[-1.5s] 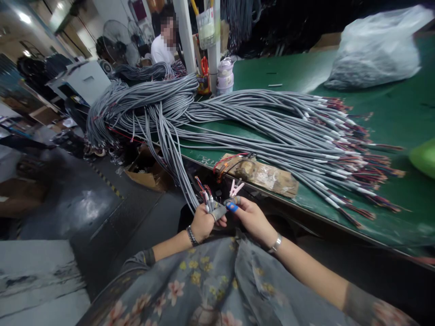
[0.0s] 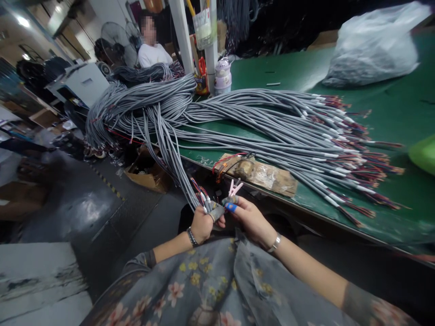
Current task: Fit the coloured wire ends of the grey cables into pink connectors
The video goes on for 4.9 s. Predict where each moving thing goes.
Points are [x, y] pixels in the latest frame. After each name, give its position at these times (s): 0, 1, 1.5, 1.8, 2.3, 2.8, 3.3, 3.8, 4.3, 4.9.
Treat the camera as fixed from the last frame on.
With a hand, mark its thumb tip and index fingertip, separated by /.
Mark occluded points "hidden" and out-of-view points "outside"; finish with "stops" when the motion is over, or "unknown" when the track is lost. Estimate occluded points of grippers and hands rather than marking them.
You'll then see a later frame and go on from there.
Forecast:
left hand: [225, 205]/[223, 218] [233, 213]/[225, 223] [229, 210]/[223, 219] [231, 210]/[225, 212] [232, 208]/[225, 209] [234, 210]/[224, 216] [235, 202]/[227, 207] [233, 206]/[224, 213] [232, 199]/[225, 209] [229, 204]/[224, 216]
right hand: [223, 205]/[227, 206] [225, 206]/[231, 209] [240, 191]/[237, 200] [238, 182]/[232, 193] [237, 179]/[230, 189] [238, 182]/[229, 190] [237, 181]/[230, 193] [240, 179]/[230, 189] [238, 182]/[231, 190] [241, 188]/[229, 196]

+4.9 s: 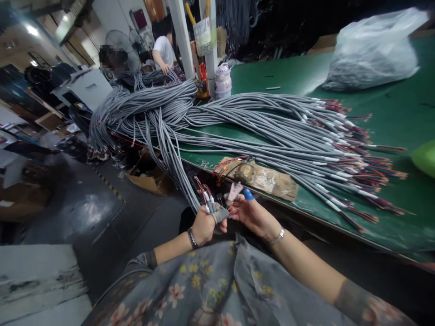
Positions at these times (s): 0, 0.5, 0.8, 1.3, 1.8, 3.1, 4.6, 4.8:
left hand: [230, 208]/[224, 219] [243, 222]/[229, 226] [233, 212]/[226, 224] [232, 206]/[225, 215] [234, 205]/[226, 214] [232, 204]/[226, 215] [227, 201]/[223, 213] [227, 201]/[224, 212]
right hand: [241, 192]/[230, 200] [229, 213]/[232, 214] [229, 209]/[234, 213] [239, 186]/[230, 195] [240, 182]/[231, 192] [242, 182]/[229, 190] [241, 182]/[231, 191] [243, 186]/[235, 196]

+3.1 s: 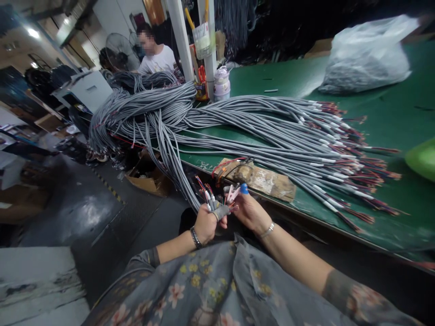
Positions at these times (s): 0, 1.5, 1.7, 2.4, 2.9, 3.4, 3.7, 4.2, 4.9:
left hand: [231, 204]/[225, 216] [226, 202]/[222, 214] [226, 202]/[223, 213] [228, 203]/[223, 215] [230, 212]/[223, 223] [238, 222]/[228, 228] [232, 211]/[227, 221] [230, 218]/[226, 224] [227, 212]/[223, 221]
right hand: [240, 183]/[228, 191] [240, 183]/[230, 192] [242, 187]/[234, 197] [237, 183]/[230, 189] [230, 205]/[230, 212] [226, 213]/[229, 215] [231, 213]/[232, 214] [227, 210]/[227, 215] [223, 210]/[228, 215]

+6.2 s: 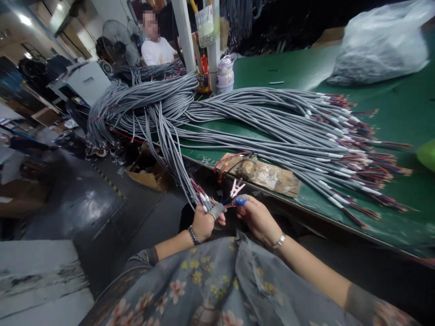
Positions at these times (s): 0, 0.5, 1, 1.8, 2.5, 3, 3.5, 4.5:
left hand: [225, 203]/[222, 211] [232, 199]/[226, 205] [233, 202]/[227, 208] [229, 196]/[225, 203] [231, 199]/[227, 207] [228, 205]/[224, 213] [238, 213]/[228, 221] [229, 206]/[226, 216]
right hand: [236, 198]/[240, 204] [239, 178]/[230, 190] [243, 177]/[232, 190] [239, 181]/[233, 189] [240, 177]/[233, 184] [236, 197]/[230, 202] [230, 205]/[230, 209] [228, 203]/[232, 209]

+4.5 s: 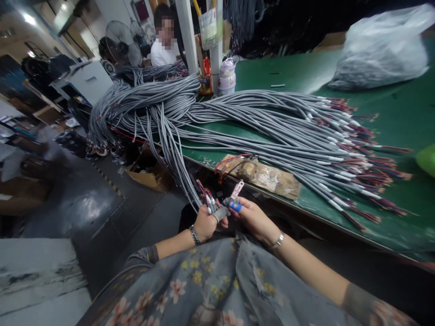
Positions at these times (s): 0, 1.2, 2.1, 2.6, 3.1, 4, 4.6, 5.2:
left hand: [229, 207]/[226, 218] [225, 202]/[224, 213] [232, 201]/[229, 209] [232, 206]/[228, 214] [230, 200]/[228, 208] [232, 201]/[227, 209] [227, 199]/[225, 207] [229, 198]/[227, 207]
right hand: [229, 204]/[233, 210] [231, 201]/[231, 205] [242, 181]/[232, 190] [244, 180]/[231, 190] [239, 184]/[234, 192] [241, 182]/[235, 190] [239, 185]/[235, 192] [238, 180]/[235, 184]

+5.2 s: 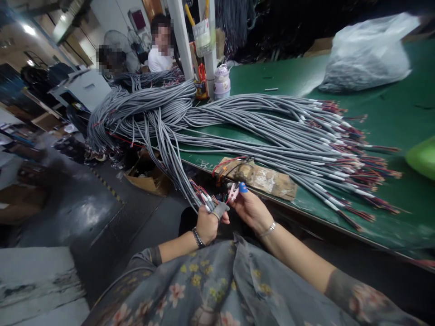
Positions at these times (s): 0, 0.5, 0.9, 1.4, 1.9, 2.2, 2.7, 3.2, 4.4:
left hand: [227, 201]/[225, 210] [228, 202]/[226, 211] [226, 202]/[225, 212] [224, 207]/[223, 215] [230, 213]/[228, 221] [229, 207]/[226, 218] [224, 204]/[223, 213] [227, 199]/[225, 210] [227, 205]/[224, 218]
right hand: [236, 182]/[233, 187] [236, 182]/[233, 187] [238, 182]/[231, 188] [228, 206]/[231, 215] [225, 208]/[223, 211] [228, 205]/[229, 207] [235, 192]/[237, 199] [236, 182]/[228, 193] [224, 204]/[230, 209]

